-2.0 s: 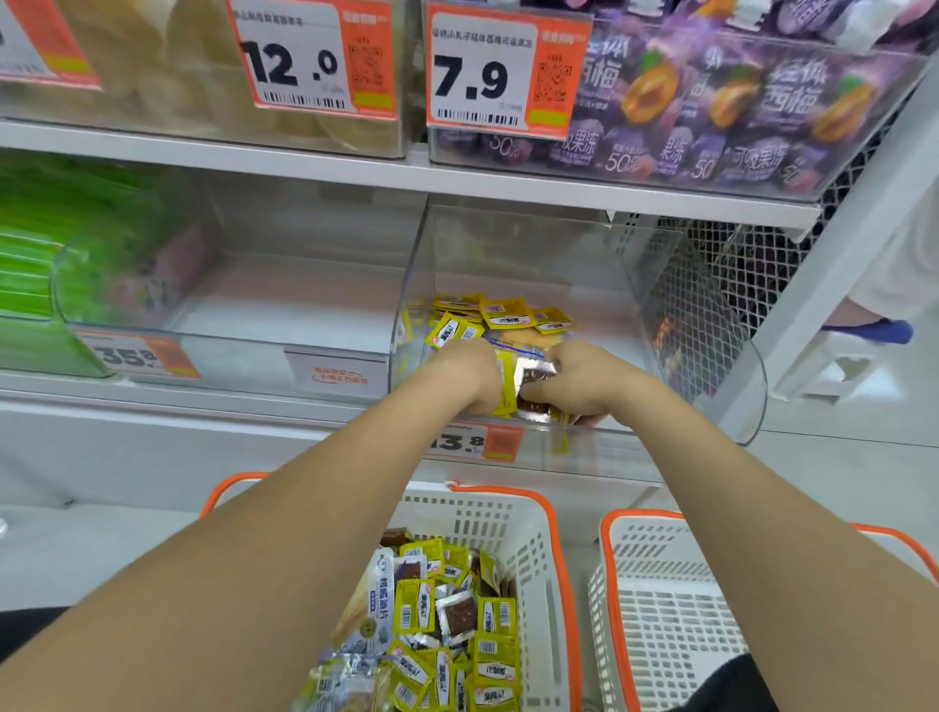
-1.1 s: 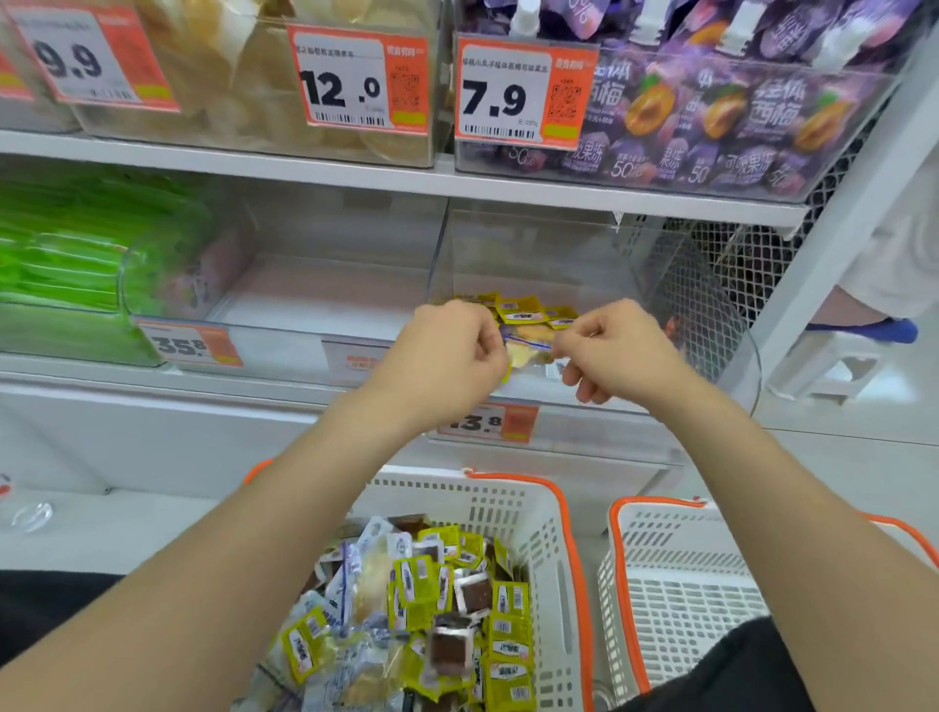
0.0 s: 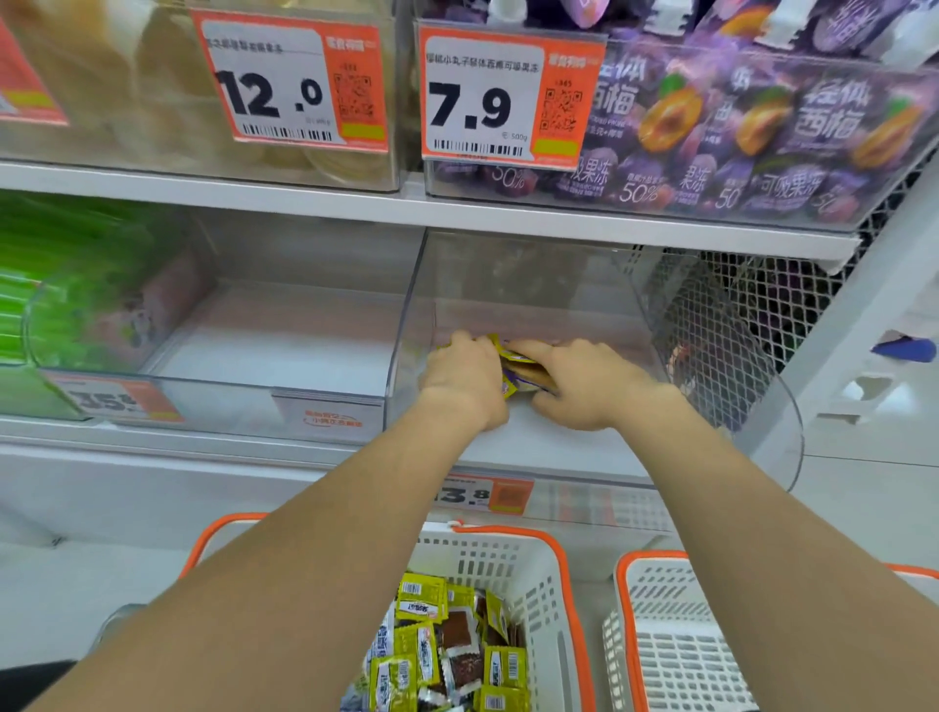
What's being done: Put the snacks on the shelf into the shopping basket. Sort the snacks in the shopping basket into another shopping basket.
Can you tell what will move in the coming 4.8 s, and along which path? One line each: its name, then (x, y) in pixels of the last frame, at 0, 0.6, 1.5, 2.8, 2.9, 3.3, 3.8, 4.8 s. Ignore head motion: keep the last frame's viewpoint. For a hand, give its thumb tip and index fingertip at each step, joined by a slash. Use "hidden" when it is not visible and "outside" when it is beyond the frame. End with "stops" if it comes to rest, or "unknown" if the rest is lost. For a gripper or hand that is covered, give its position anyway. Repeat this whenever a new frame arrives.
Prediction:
clear plastic shelf bin: (587, 374) (587, 374) (587, 374) (587, 374) (580, 378) (572, 345) (568, 350) (584, 331)
white shopping basket with orange handles: (411, 631) (411, 631) (411, 631) (411, 631) (411, 631) (411, 631) (411, 631) (408, 659)
handful of mixed snack packets: (521, 370) (545, 343) hidden hidden hidden hidden hidden hidden
left hand: (496, 398)/(479, 357) (505, 336)/(518, 328) (430, 458)/(429, 452) (394, 488)/(397, 467) (396, 483)/(397, 459) (404, 416)/(402, 390) (333, 512)/(334, 496) outside/(136, 673)
right hand: (534, 393)/(504, 337) (621, 340)/(601, 335) (508, 397)/(499, 403) (537, 473)/(515, 443) (567, 489)/(543, 470) (584, 421)/(554, 406) (429, 482)/(416, 460) outside/(582, 699)

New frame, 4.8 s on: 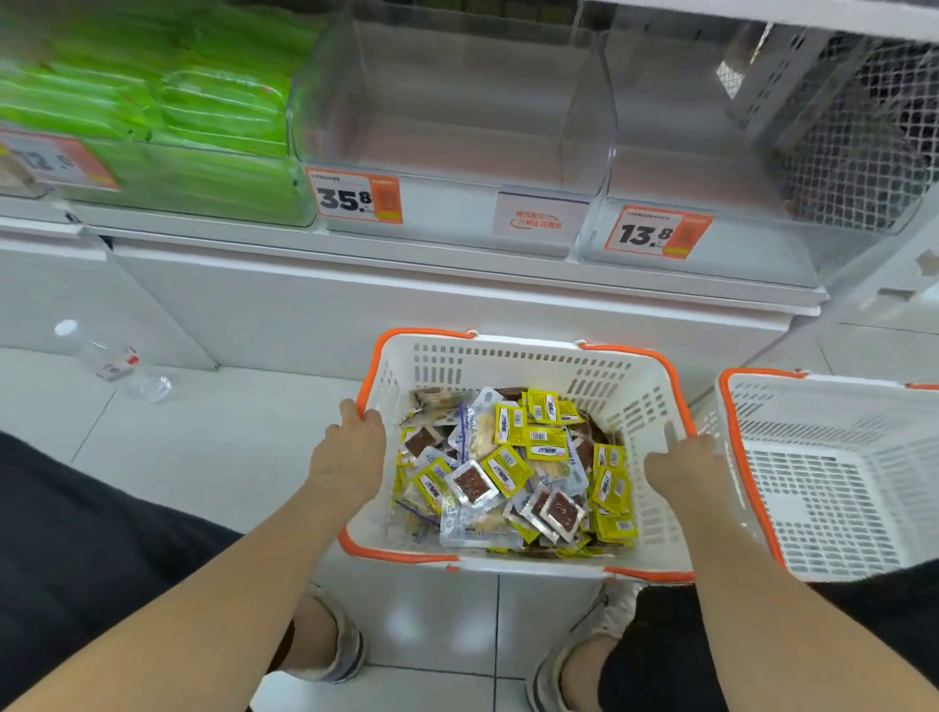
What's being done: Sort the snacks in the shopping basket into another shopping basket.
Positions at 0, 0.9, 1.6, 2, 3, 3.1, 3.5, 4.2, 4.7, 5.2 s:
white shopping basket with orange handles: (521, 458) (384, 443) (362, 441) (343, 436) stops
white shopping basket with orange handles: (836, 477) (888, 496) (719, 466) (690, 470) stops
handful of yellow snack packets: hidden hidden (466, 471) (466, 471) (437, 471) (445, 446) (572, 435) (579, 481) stops
left hand: (357, 461)/(362, 428) (550, 484)/(546, 473) (439, 534)/(433, 549) (408, 494)/(426, 471) (406, 467)/(413, 457) (431, 438)/(434, 440) (564, 442)/(548, 415) (417, 424)/(401, 392) (414, 439)/(412, 385) (412, 443)/(417, 419)
right hand: (656, 466)/(697, 456) (735, 488)/(747, 467) (538, 458)/(548, 460) (482, 433)/(474, 413) (444, 468)/(446, 443) (453, 434)/(458, 411) (572, 417)/(579, 419) (455, 432)/(455, 430) (454, 447)/(431, 408) (452, 446)/(456, 415)

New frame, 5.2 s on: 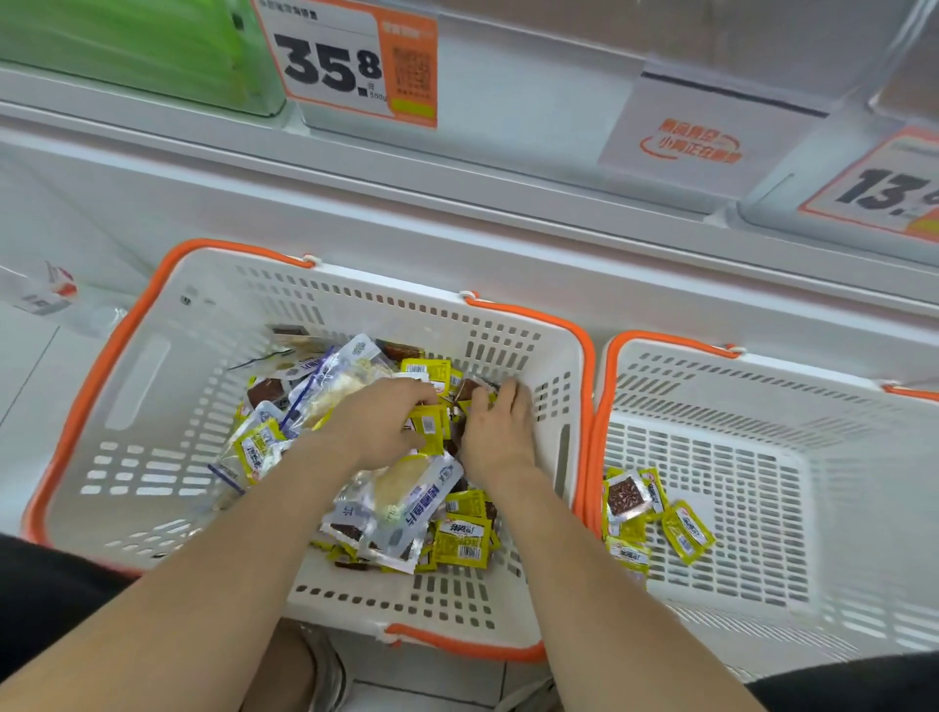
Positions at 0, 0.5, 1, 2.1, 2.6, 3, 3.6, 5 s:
handful of yellow snack packets: hidden hidden (443, 396) (493, 373) (760, 443) hidden hidden hidden
handful of yellow snack packets: hidden hidden hidden (343, 368) (665, 484) hidden hidden hidden
left hand: (425, 441)/(433, 409) (346, 412)/(349, 386) (359, 465)/(362, 421) (335, 373)/(316, 361) (687, 483)/(659, 450) (496, 416)/(507, 419) (408, 413)/(441, 365) (412, 455)/(428, 392)
right hand: (475, 442)/(484, 402) (456, 469)/(458, 404) (480, 451)/(451, 386) (484, 386)/(495, 334) (739, 448)/(797, 407) (623, 445)/(598, 435) (502, 482)/(476, 400) (417, 434)/(450, 396)

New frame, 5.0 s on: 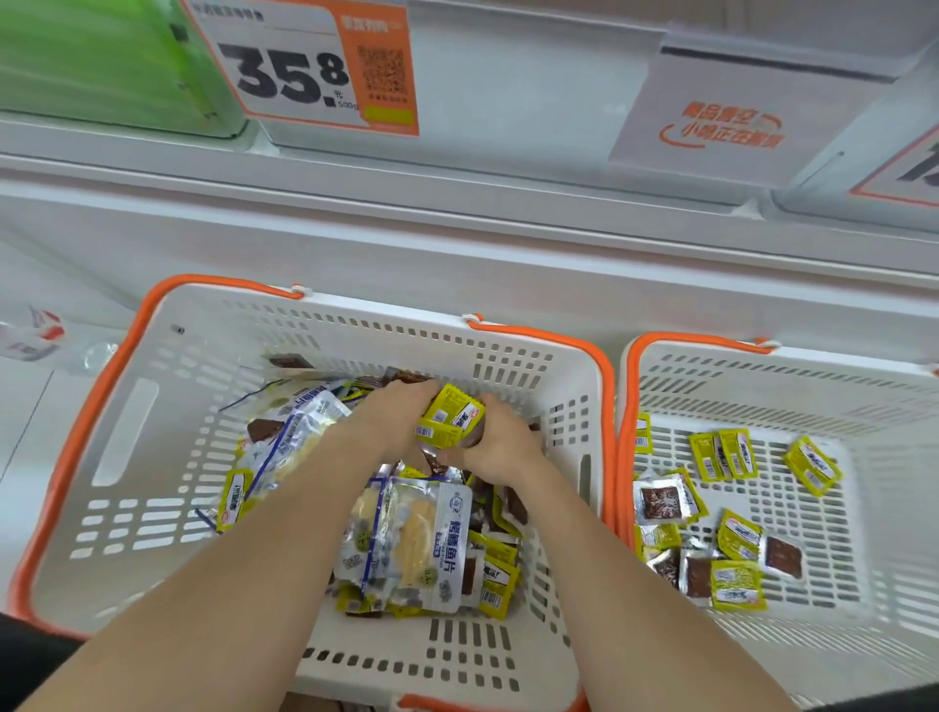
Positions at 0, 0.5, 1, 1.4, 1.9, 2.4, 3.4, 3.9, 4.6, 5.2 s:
handful of yellow snack packets: (449, 421) (467, 384) (635, 439) (709, 596) hidden hidden hidden hidden hidden hidden
handful of yellow and brown snack packets: hidden hidden hidden hidden hidden (439, 526) (421, 568) (445, 463) (748, 499) (752, 574)
left hand: (425, 478)/(437, 409) (470, 417)/(479, 362) (639, 477)/(597, 387) (568, 489)/(591, 483) (429, 590)/(448, 495) (396, 519)/(422, 462) (395, 578)/(423, 518) (420, 473)/(406, 449) (770, 535)/(705, 447) (469, 497)/(486, 485)
right hand: (429, 457)/(460, 412) (478, 377)/(491, 366) (630, 444)/(635, 415) (686, 465)/(728, 490) (506, 547)/(498, 501) (439, 580)/(486, 479) (448, 615)/(453, 587) (504, 442)/(532, 408) (759, 498)/(774, 474) (561, 524)/(536, 495)

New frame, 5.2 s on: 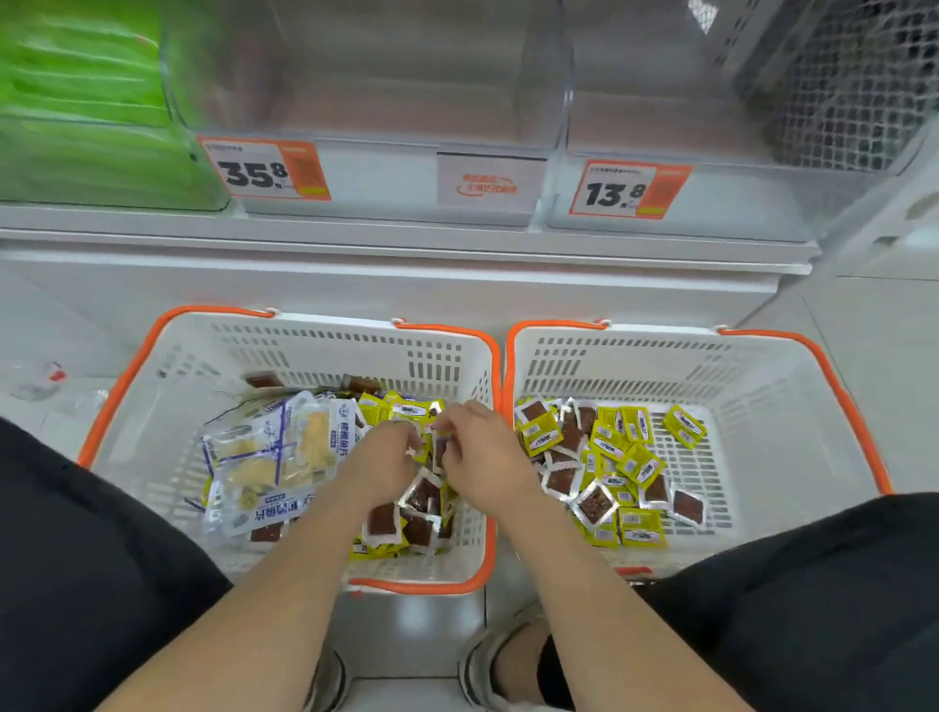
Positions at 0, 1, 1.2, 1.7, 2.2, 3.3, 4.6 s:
handful of yellow snack packets: (411, 414) (398, 429) (398, 425) (396, 459) (383, 469) (415, 388) (555, 449)
left hand: (401, 457)/(415, 449) (375, 476)/(377, 433) (390, 453)/(380, 429) (384, 480)/(405, 404) (355, 501)/(377, 442) (403, 404)/(405, 381) (528, 406)/(536, 401)
right hand: (459, 450)/(441, 435) (415, 441)/(415, 401) (404, 447)/(425, 398) (395, 471)/(423, 428) (372, 483)/(390, 439) (411, 399)/(411, 368) (575, 405)/(587, 423)

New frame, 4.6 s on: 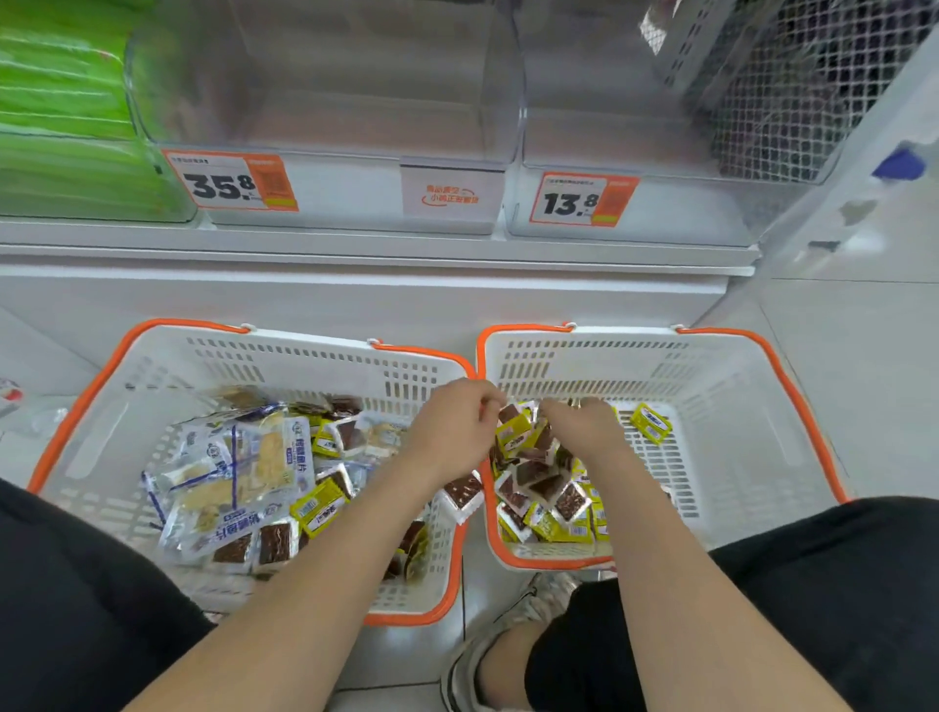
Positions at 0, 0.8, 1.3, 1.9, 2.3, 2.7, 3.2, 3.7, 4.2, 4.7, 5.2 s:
handful of yellow snack packets: (525, 448) (531, 475) hidden hidden hidden hidden hidden hidden hidden hidden hidden
handful of yellow and brown snack packets: hidden (387, 534) (387, 534) (387, 534) (386, 527) (376, 530) (374, 530) (372, 536) (386, 521) (442, 389) (551, 486)
left hand: (497, 406)/(505, 401) (426, 416)/(436, 416) (339, 577)/(376, 518) (351, 524)/(358, 470) (359, 535)/(359, 474) (324, 510)/(325, 487) (329, 535)/(347, 475) (330, 531)/(335, 504) (324, 497)/(328, 496) (396, 393)/(382, 405) (530, 457)/(529, 391)
right hand: (542, 404)/(555, 422) (536, 383)/(538, 408) (419, 545)/(405, 518) (407, 523)/(393, 457) (402, 546)/(391, 458) (389, 526)/(391, 482) (358, 556)/(369, 477) (347, 550)/(365, 510) (362, 518)/(360, 489) (425, 350)/(443, 334) (558, 401)/(568, 422)

